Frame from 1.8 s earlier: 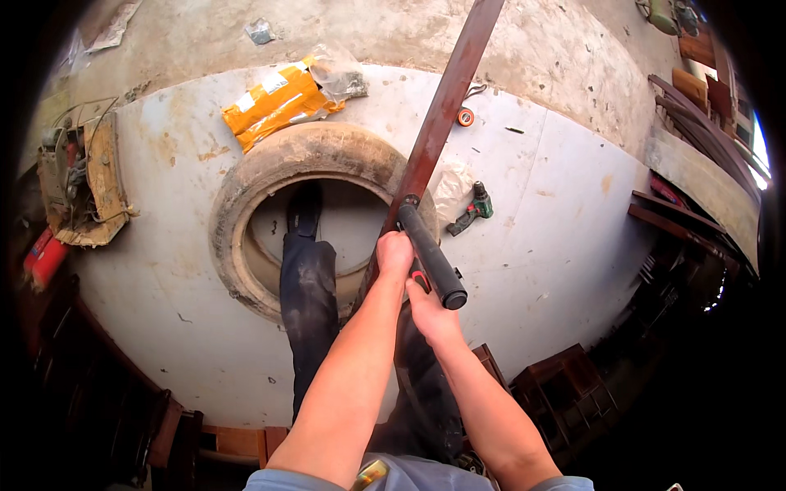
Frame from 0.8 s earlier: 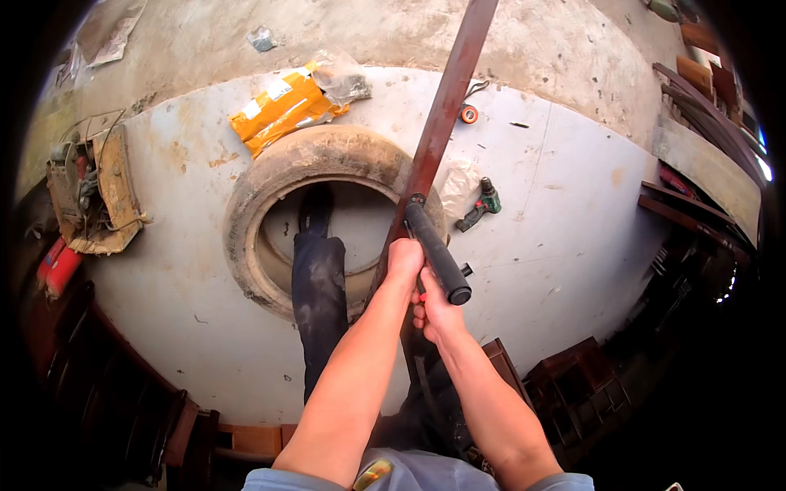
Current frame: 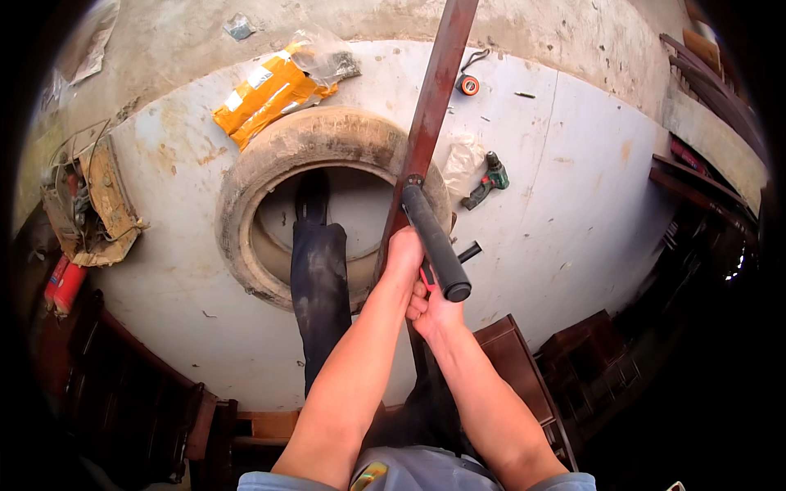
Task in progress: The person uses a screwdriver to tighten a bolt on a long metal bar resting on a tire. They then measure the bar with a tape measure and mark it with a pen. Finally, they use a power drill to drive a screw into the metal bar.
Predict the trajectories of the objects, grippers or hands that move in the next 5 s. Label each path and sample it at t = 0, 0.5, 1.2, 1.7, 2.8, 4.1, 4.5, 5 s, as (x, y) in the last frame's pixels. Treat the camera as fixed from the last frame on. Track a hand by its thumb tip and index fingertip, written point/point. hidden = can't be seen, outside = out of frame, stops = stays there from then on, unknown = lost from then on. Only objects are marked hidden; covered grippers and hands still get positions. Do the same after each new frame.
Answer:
long reddish-brown metal bar with attached black leg: (416, 168) (419, 166) (413, 170) (413, 174) (424, 277) (430, 239) (437, 232) (433, 278)
screwdriver with red and black handle: (425, 274) (420, 255) (417, 274) hidden (438, 292) (526, 316) (538, 329) (538, 318)
left hand: (424, 225)/(433, 236) (414, 221)/(427, 230) (416, 225)/(426, 235) (411, 224)/(424, 231) (449, 253)/(410, 225) (397, 239)/(368, 223) (407, 241)/(376, 221) (415, 300)/(370, 279)
right hand: (436, 258)/(425, 276) (417, 261)/(423, 248) (419, 276)/(413, 280) (413, 270)/(412, 270) (443, 310)/(428, 319) (523, 325)/(516, 333) (537, 336)/(532, 345) (538, 326)/(532, 334)

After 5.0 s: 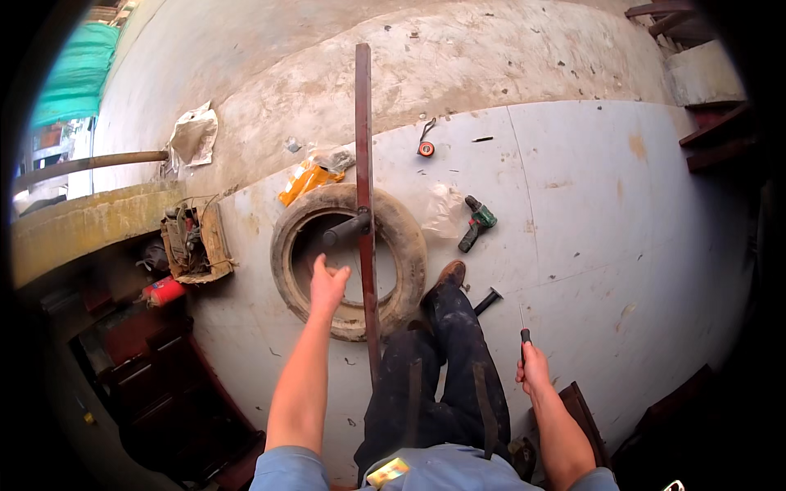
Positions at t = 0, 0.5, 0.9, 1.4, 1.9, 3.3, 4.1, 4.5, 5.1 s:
long reddish-brown metal bar with attached black leg: (367, 264) (366, 282) (365, 286) (367, 283) (371, 243) (269, 473) (305, 391) (318, 357) (344, 302)
screwdriver with red and black handle: (526, 333) (516, 346) (527, 340) (529, 308) (561, 294) (538, 272) (408, 295) (357, 263) (335, 233)
left hand: (344, 271)/(321, 257) (372, 371)/(366, 363) (357, 376)/(350, 369) (382, 310)/(359, 304) (380, 267)/(363, 257) outside/(151, 486) (208, 477)/(213, 468) (284, 423)/(293, 415) (341, 376)/(351, 371)
right hand: (526, 342)/(522, 353) (520, 357)/(518, 366) (531, 351)/(529, 361) (538, 318)/(541, 327) (567, 307)/(567, 316) (543, 292)/(541, 293) (417, 323)/(416, 318) (366, 284)/(370, 278) (346, 249)/(349, 242)

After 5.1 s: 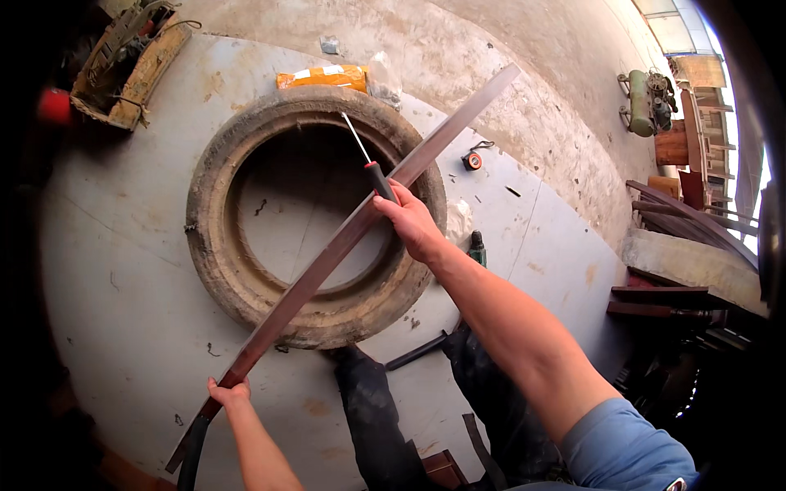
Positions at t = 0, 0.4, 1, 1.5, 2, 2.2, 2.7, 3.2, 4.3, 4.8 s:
long reddish-brown metal bar with attached black leg: (313, 277) (318, 264) (356, 226) stops
screwdriver with red and black handle: (372, 167) (364, 164) (541, 276) (583, 283) (599, 264) (584, 249) (530, 213) (497, 208) (484, 224) (484, 224)
black tubular leg with flange: (416, 354) (416, 354) (416, 354) (416, 354) (416, 354) (416, 354) (416, 354) (416, 354) (313, 315) (333, 181)
left hand: (208, 375)/(221, 370) (220, 372)/(234, 365) (277, 389)/(275, 391) (416, 455)/(410, 448) (427, 380)/(409, 372) (428, 400)/(410, 399) (447, 354)/(444, 360) (416, 329)/(415, 332) (351, 265)/(328, 260) (377, 175)/(341, 184)
right hand: (377, 198)/(376, 193) (372, 198)/(372, 187) (540, 290)/(533, 301) (583, 295)/(579, 304) (595, 276)/(592, 281) (585, 260)/(582, 266) (539, 218)/(541, 222) (507, 218)/(511, 214) (479, 180)/(472, 158) (473, 178)/(466, 153)

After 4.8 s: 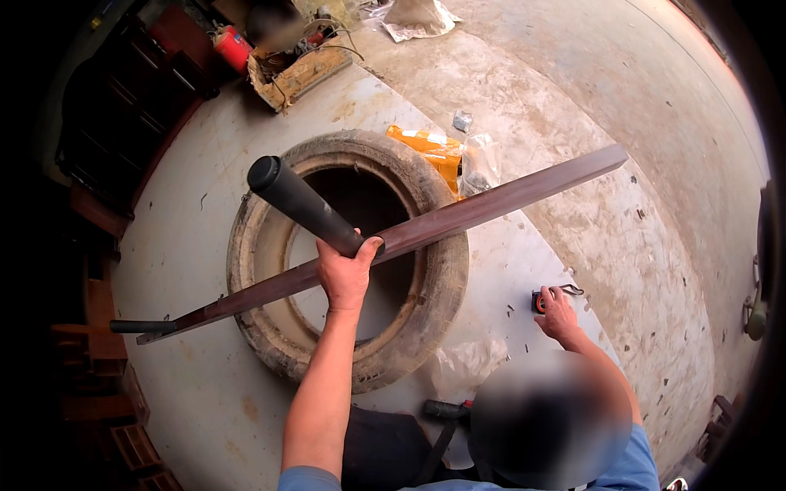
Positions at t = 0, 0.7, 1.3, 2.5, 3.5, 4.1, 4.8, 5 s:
long reddish-brown metal bar with attached black leg: (386, 244) (293, 281) (307, 283) (396, 250) (349, 268) stops
black tubular leg with flange: (313, 212) (342, 218) (360, 224) stops
orange and black tape measure: (540, 302) (566, 288) (493, 278) (481, 299) (443, 358) (390, 339) (293, 333) (293, 335)
left hand: (377, 240)/(341, 229) (385, 255)/(369, 244) (391, 265)/(379, 258) (403, 262)/(393, 247) (440, 315)/(444, 300) (397, 342)/(387, 320) (297, 330)/(295, 327) (299, 331)/(296, 329)
right hand: (538, 323)/(544, 291) (575, 283)/(581, 265) (531, 251)/(510, 258) (476, 281)/(459, 285) (451, 330)/(438, 323) (479, 289)/(480, 294) (616, 186)/(611, 191) (601, 181)/(596, 188)

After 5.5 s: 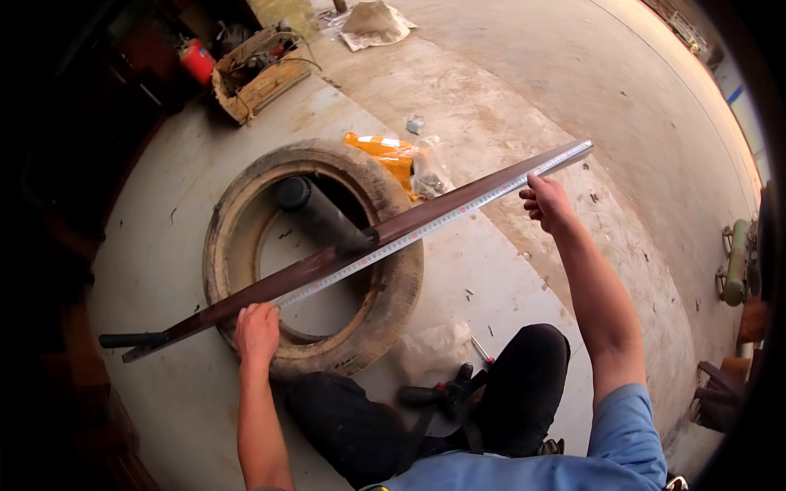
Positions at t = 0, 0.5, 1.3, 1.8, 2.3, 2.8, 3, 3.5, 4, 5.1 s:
orange and black tape measure: (264, 312) (267, 308) (269, 304) (268, 304) (268, 304) (265, 309) (273, 318) (355, 343) (417, 385) (469, 276)
right hand: (528, 177)/(523, 186) (412, 225)/(414, 202) (344, 248)/(339, 222) (342, 248)/(347, 222) (343, 248)/(348, 221) (378, 237)/(386, 215) (451, 246)/(449, 260) (443, 260)/(426, 245) (385, 348)/(387, 360) (440, 262)/(454, 264)

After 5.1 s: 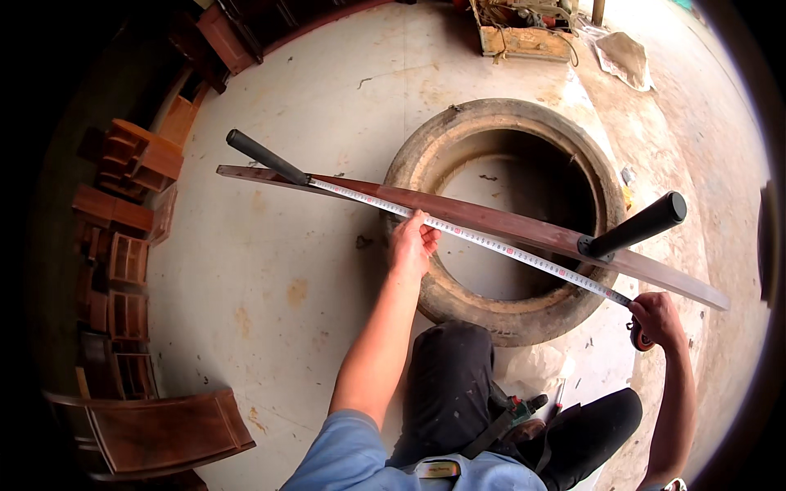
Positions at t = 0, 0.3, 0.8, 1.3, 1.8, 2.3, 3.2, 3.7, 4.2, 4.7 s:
long reddish-brown metal bar with attached black leg: (473, 216) (473, 216) (473, 216) (473, 216) (473, 216) (473, 216) (548, 225) (563, 251) (559, 244) (553, 241)
black tubular leg with flange: (635, 228) (635, 228) (635, 228) (635, 228) (635, 228) (635, 228) (598, 216) (616, 223) (612, 221) (620, 223)
orange and black tape measure: (642, 334) (644, 324) (646, 313) (642, 305) (619, 350) (664, 400) (568, 454) (573, 455) (579, 456) hidden
dark pen: hidden hidden hidden hidden hidden hidden (580, 423) (582, 427) (605, 424) (663, 343)
left hand: (419, 211)/(425, 216) (418, 207)/(422, 212) (413, 202)/(417, 208) (413, 201)/(418, 208) (519, 293)/(526, 298) (574, 269)/(580, 249) (557, 238)/(567, 222) (573, 255)/(583, 241) (583, 259)/(590, 242) (585, 258)/(585, 247)
right hand: (634, 308)/(638, 317) (633, 296)/(636, 303) (628, 284)/(634, 290) (623, 276)/(628, 284) (595, 336)/(598, 332) (660, 383)/(657, 385) (578, 444)/(576, 450) (588, 431)/(592, 427) (605, 427)/(607, 423) (662, 339)/(666, 324)

